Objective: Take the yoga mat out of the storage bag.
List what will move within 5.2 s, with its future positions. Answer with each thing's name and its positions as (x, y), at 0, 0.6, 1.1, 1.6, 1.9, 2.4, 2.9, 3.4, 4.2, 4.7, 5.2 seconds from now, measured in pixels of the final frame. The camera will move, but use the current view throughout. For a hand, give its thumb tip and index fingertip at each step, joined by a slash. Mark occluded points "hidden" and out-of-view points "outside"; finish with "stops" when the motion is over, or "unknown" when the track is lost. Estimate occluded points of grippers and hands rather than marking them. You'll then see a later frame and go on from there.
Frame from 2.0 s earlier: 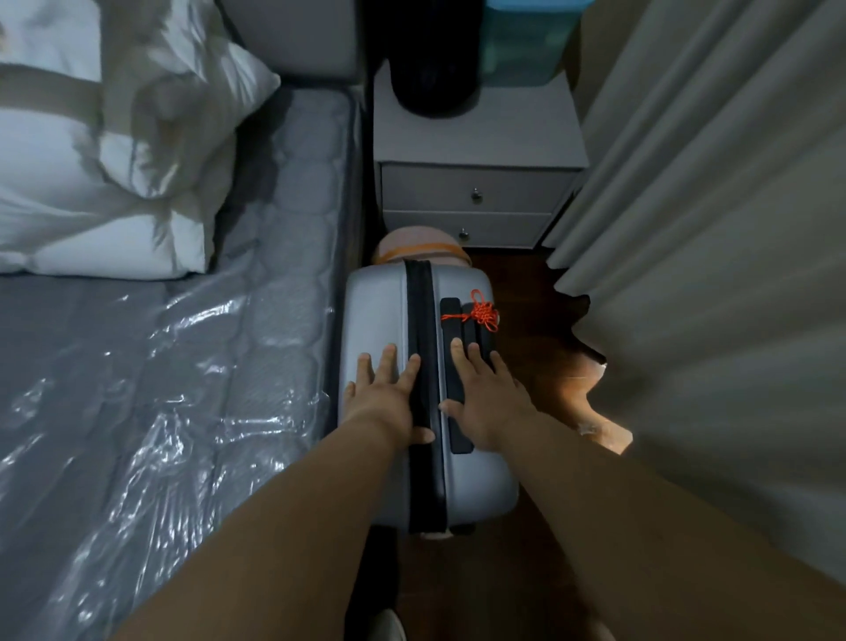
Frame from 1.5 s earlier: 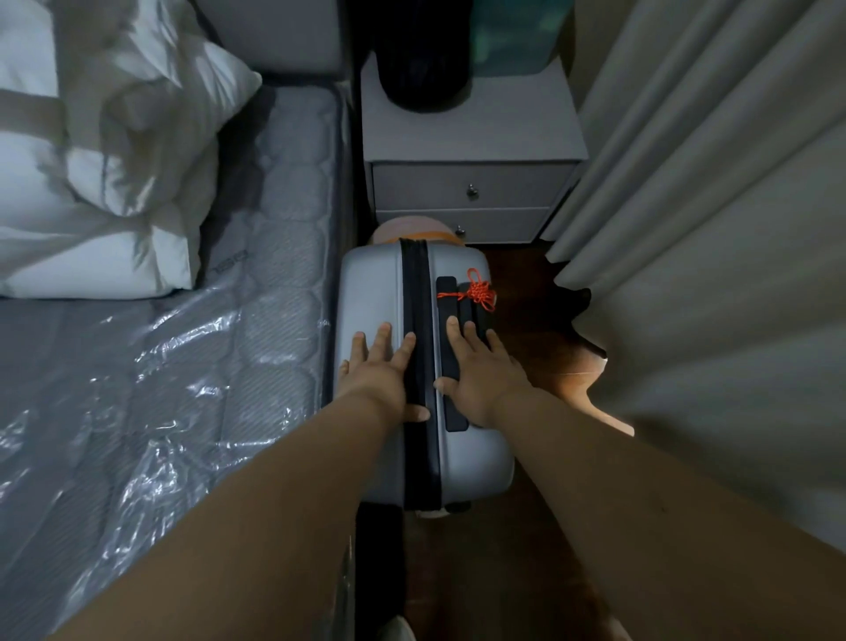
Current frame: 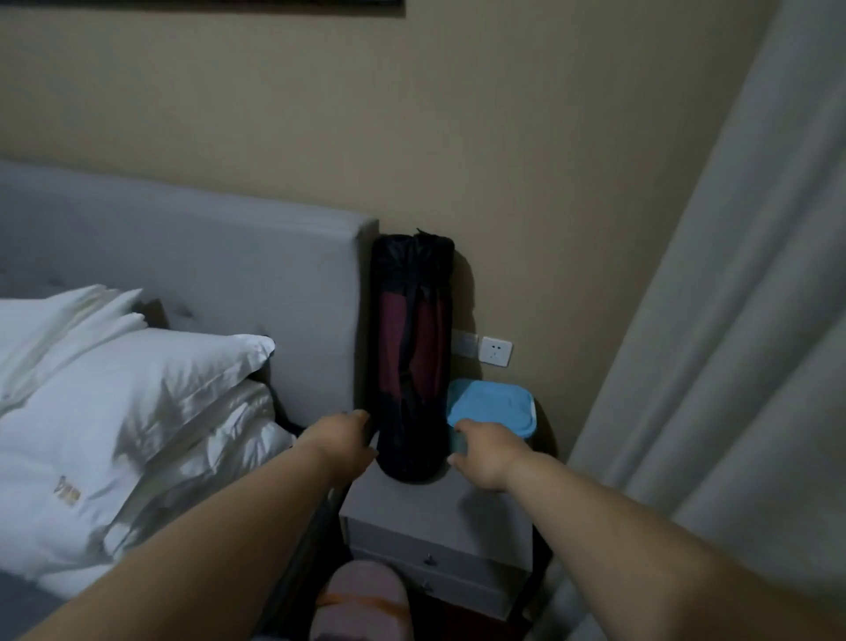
black mesh yoga mat bag: (412, 354) (412, 354) (415, 346) (415, 345) (412, 345) (310, 451) outside hidden hidden hidden hidden
black carrying strap: (408, 344) (408, 344) (393, 367) (393, 355) (381, 359) (223, 391) hidden hidden hidden hidden hidden
left hand: (374, 447)/(364, 420) (417, 337)/(399, 325) (400, 337)/(395, 345) (412, 349)/(405, 349) (391, 352)/(380, 356) (207, 388)/(192, 397) unknown
right hand: (450, 452)/(455, 429) (441, 331)/(434, 312) (416, 320)/(390, 312) (400, 314)/(408, 315) (394, 310)/(397, 309) (282, 347)/(279, 341) unknown

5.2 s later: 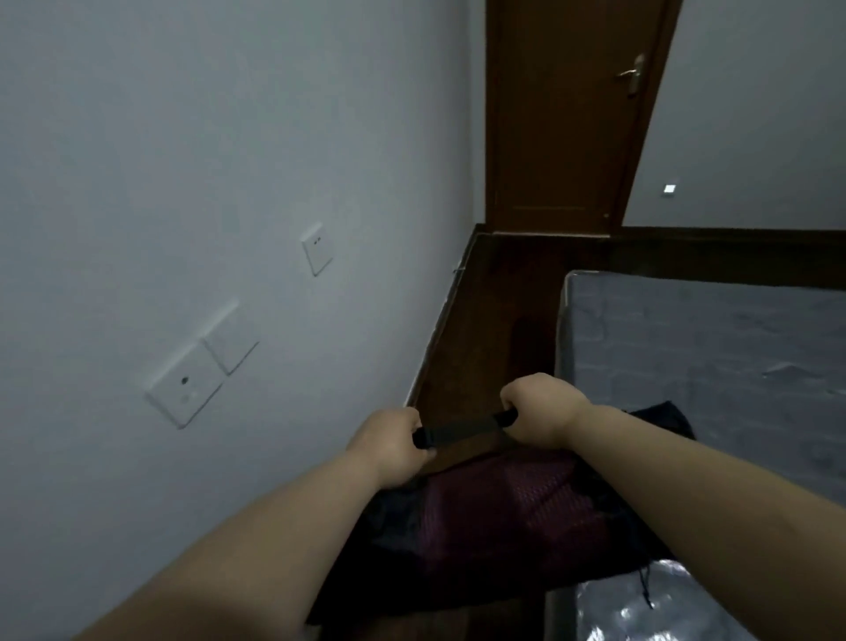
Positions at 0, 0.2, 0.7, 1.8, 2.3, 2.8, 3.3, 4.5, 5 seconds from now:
black mesh yoga mat bag: (496, 522) (494, 364) (514, 225) (592, 127) (700, 111) (841, 103) outside outside outside
black carrying strap: (463, 428) (492, 350) (531, 233) (617, 148) (727, 145) outside outside outside outside
left hand: (437, 448)/(418, 443) (472, 348)/(459, 342) (508, 215)/(502, 211) (598, 130)/(595, 124) (711, 119)/(710, 113) outside outside outside outside
right hand: (506, 425)/(514, 425) (523, 332)/(531, 327) (548, 210)/(548, 205) (621, 128)/(623, 126) (725, 121)/(729, 116) outside outside outside outside

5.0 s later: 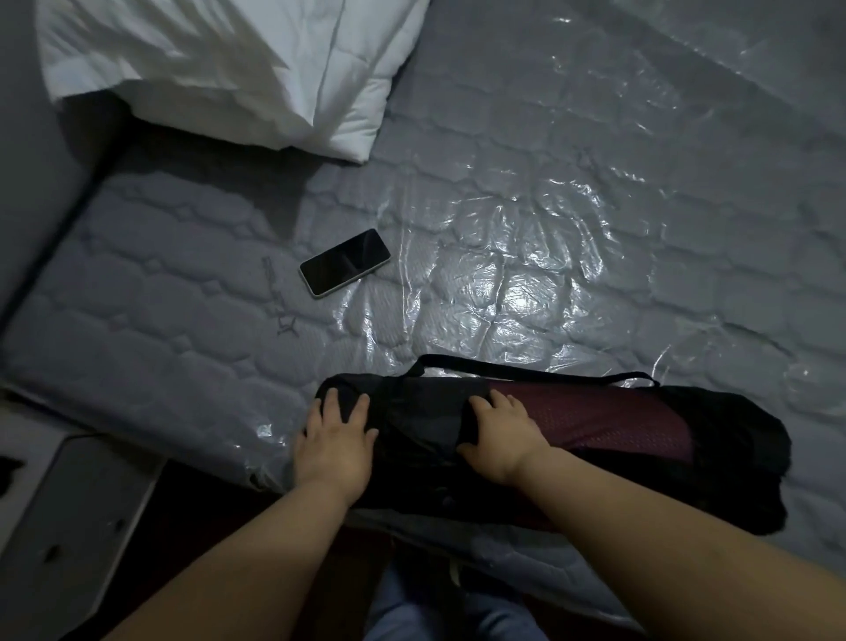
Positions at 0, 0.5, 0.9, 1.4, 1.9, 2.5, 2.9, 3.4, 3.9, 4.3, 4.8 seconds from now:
black mesh yoga mat bag: (562, 449) (532, 453) (489, 442) (523, 473) (679, 491) (745, 472) (708, 455) (688, 439) (686, 480) stops
black carrying strap: (529, 373) (529, 373) (398, 360) (353, 322) (664, 381) (701, 378) (703, 366) outside outside outside outside
left hand: (376, 422)/(364, 386) (360, 426)/(354, 416) (284, 409)/(287, 408) (318, 306)/(312, 309) (624, 354)/(634, 344) (711, 463)/(705, 400) (689, 480)/(705, 417) (660, 446)/(684, 395) outside (812, 354)/(808, 335) unknown
right hand: (456, 444)/(470, 392) (399, 449)/(409, 399) (432, 379)/(428, 365) (454, 389)/(463, 386) (762, 484)/(756, 471) (736, 454)/(742, 436) (773, 458)/(762, 443) outside outside outside (180, 625)/(238, 558)

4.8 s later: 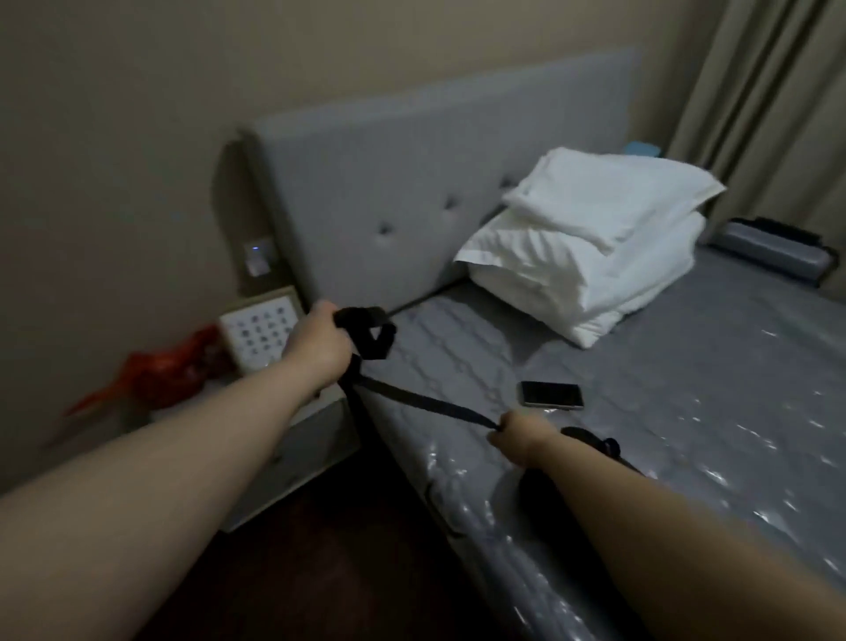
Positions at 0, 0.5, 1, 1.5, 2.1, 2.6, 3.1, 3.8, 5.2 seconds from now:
black mesh yoga mat bag: (582, 529) (582, 529) (582, 529) (582, 529) (582, 529) (582, 529) (582, 529) (673, 564) (807, 496)
black carrying strap: (373, 357) (190, 393) (87, 359) (123, 364) (142, 357) hidden hidden hidden hidden
left hand: (333, 328)/(337, 317) (204, 400)/(188, 367) (103, 374)/(108, 368) (134, 384)/(142, 384) (298, 355)/(299, 363) (542, 513)/(537, 504) (771, 593)/(758, 583) outside outside
right hand: (486, 433)/(501, 436) (213, 362)/(204, 373) (126, 350)/(111, 351) (170, 370)/(177, 372) (306, 374)/(314, 377) (622, 637)/outside outside outside outside

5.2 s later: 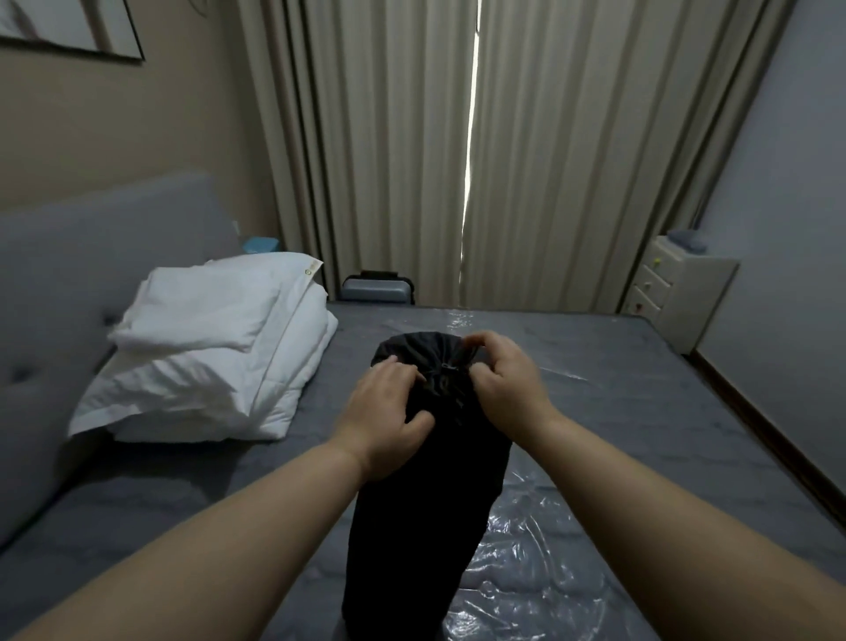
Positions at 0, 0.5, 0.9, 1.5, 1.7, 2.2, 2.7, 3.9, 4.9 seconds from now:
black mesh yoga mat bag: (423, 482) (416, 495) (412, 489) (420, 488) (416, 486) (413, 478) (397, 470) (407, 477) (419, 470)
left hand: (428, 407)/(423, 378) (426, 398)/(421, 369) (413, 380)/(412, 351) (433, 389)/(437, 362) (425, 387)/(430, 361) (419, 370)/(422, 349) (386, 346)/(389, 335) (408, 363)/(435, 336) (367, 359)/(360, 348)
right hand: (469, 366)/(455, 347) (438, 392)/(431, 373) (445, 359)/(449, 353) (442, 382)/(442, 367) (435, 376)/(440, 364) (478, 353)/(488, 358) (652, 389)/(676, 391) (428, 350)/(428, 344) (497, 357)/(500, 299)

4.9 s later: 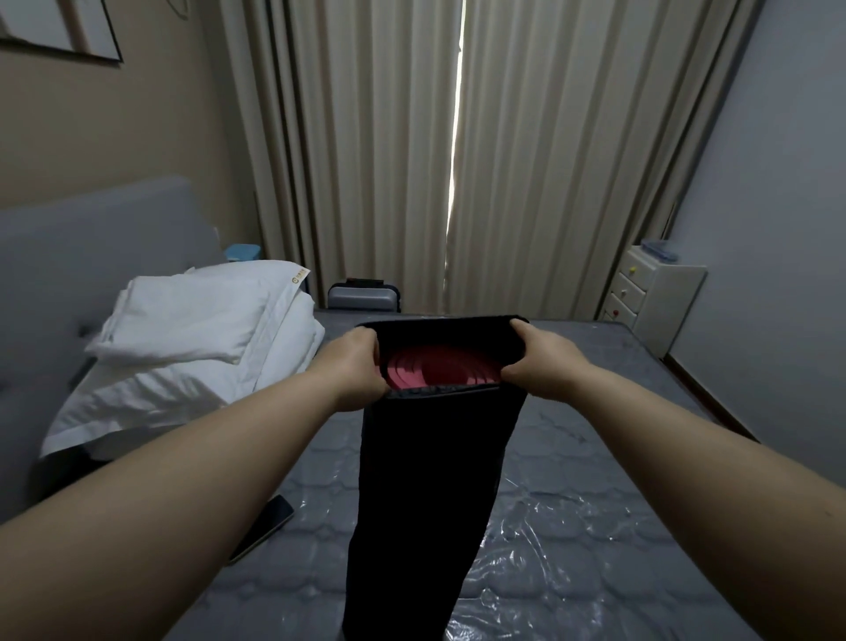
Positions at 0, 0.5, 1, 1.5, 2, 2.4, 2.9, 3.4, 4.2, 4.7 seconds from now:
black mesh yoga mat bag: (426, 482) (428, 510) (426, 513) (447, 517) (461, 514) (465, 512) (452, 523) (413, 527) (422, 545) (430, 555)
rolled pink yoga mat: (442, 369) (442, 369) (433, 394) (465, 398) (511, 401) (567, 382) (523, 405) (397, 397) (399, 416) (369, 421)
left hand: (382, 374)/(374, 363) (377, 432)/(395, 351) (396, 443)/(384, 399) (427, 406)/(423, 404) (430, 370)/(427, 370) (410, 403)/(401, 396) (373, 405)/(374, 388) (338, 421)/(340, 414) (389, 410)/(404, 399) (385, 425)/(393, 415)
right hand: (510, 370)/(510, 313) (498, 430)/(500, 375) (406, 407)/(438, 377) (463, 420)/(466, 397) (504, 426)/(481, 400) (452, 409)/(474, 412) (452, 415)/(417, 388) (378, 415)/(401, 394) (421, 414)/(451, 393) (441, 455)/(440, 409)

